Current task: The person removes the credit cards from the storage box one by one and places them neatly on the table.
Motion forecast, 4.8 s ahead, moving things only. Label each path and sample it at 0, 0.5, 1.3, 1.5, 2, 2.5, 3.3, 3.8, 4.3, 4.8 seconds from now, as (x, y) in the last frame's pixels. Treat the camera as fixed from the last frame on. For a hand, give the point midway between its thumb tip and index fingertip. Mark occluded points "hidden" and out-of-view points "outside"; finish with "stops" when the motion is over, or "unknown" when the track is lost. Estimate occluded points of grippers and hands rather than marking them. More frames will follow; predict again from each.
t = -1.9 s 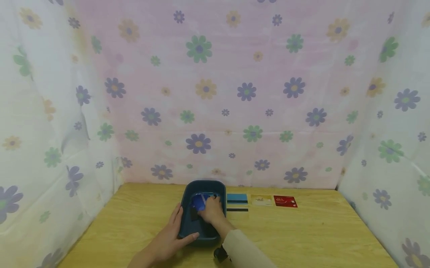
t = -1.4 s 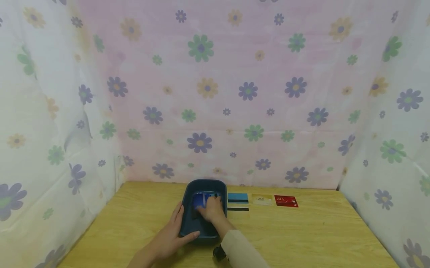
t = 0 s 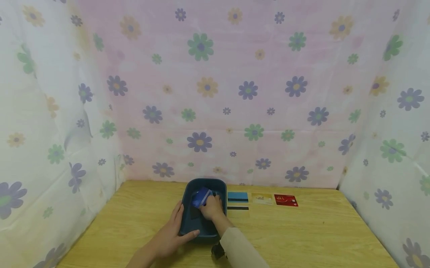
blue card with silver stripe: (202, 197) (199, 197) (198, 198) (199, 197) (197, 198) (197, 197) (205, 201) (217, 202) (228, 202) (237, 201)
right hand: (199, 205) (199, 198) (199, 195) (200, 194) (200, 193) (200, 192) (208, 196) (220, 197) (230, 197) (240, 198)

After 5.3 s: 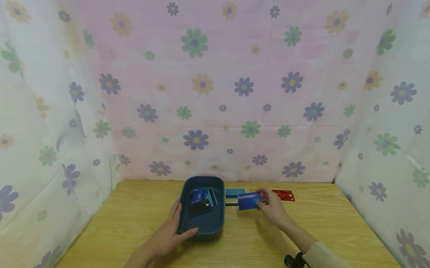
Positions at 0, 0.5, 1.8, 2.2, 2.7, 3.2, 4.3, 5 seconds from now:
blue card with silver stripe: (250, 201) (259, 203) (263, 209) stops
right hand: (252, 197) (261, 199) (265, 205) (264, 205) (263, 207) (263, 206) (260, 204) (244, 204)

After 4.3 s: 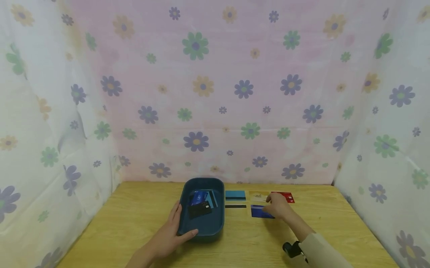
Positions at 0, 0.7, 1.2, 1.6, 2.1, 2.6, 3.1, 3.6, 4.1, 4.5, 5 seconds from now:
right hand: (259, 206) (244, 206) (230, 207) (221, 208) (213, 208) (204, 207) (199, 203) (200, 206) (200, 207) (199, 204) (199, 202)

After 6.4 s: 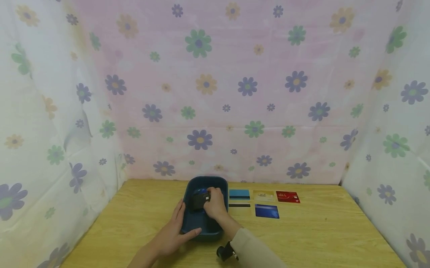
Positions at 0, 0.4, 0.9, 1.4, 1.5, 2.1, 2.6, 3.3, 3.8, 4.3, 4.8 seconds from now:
black credit card: (200, 200) (201, 197) (207, 197) (214, 199) (217, 199) (228, 200) (237, 200) (262, 204) (279, 206) (290, 208) (294, 212)
right hand: (203, 197) (206, 193) (210, 194) (218, 195) (220, 195) (231, 197) (241, 197) (266, 202) (284, 204) (295, 205) (298, 208)

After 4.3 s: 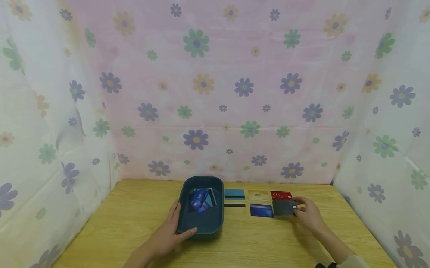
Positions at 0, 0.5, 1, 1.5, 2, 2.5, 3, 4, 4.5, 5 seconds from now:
right hand: (289, 204) (292, 206) (288, 207) (286, 208) (285, 211) (286, 211) (285, 206) (259, 206) (243, 204) (230, 204)

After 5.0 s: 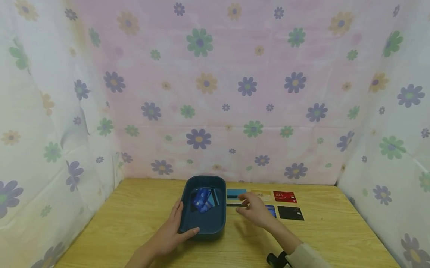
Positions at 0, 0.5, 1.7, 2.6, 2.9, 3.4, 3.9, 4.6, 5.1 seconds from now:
right hand: (232, 204) (222, 203) (198, 197) (198, 201) (199, 198) (199, 193) stops

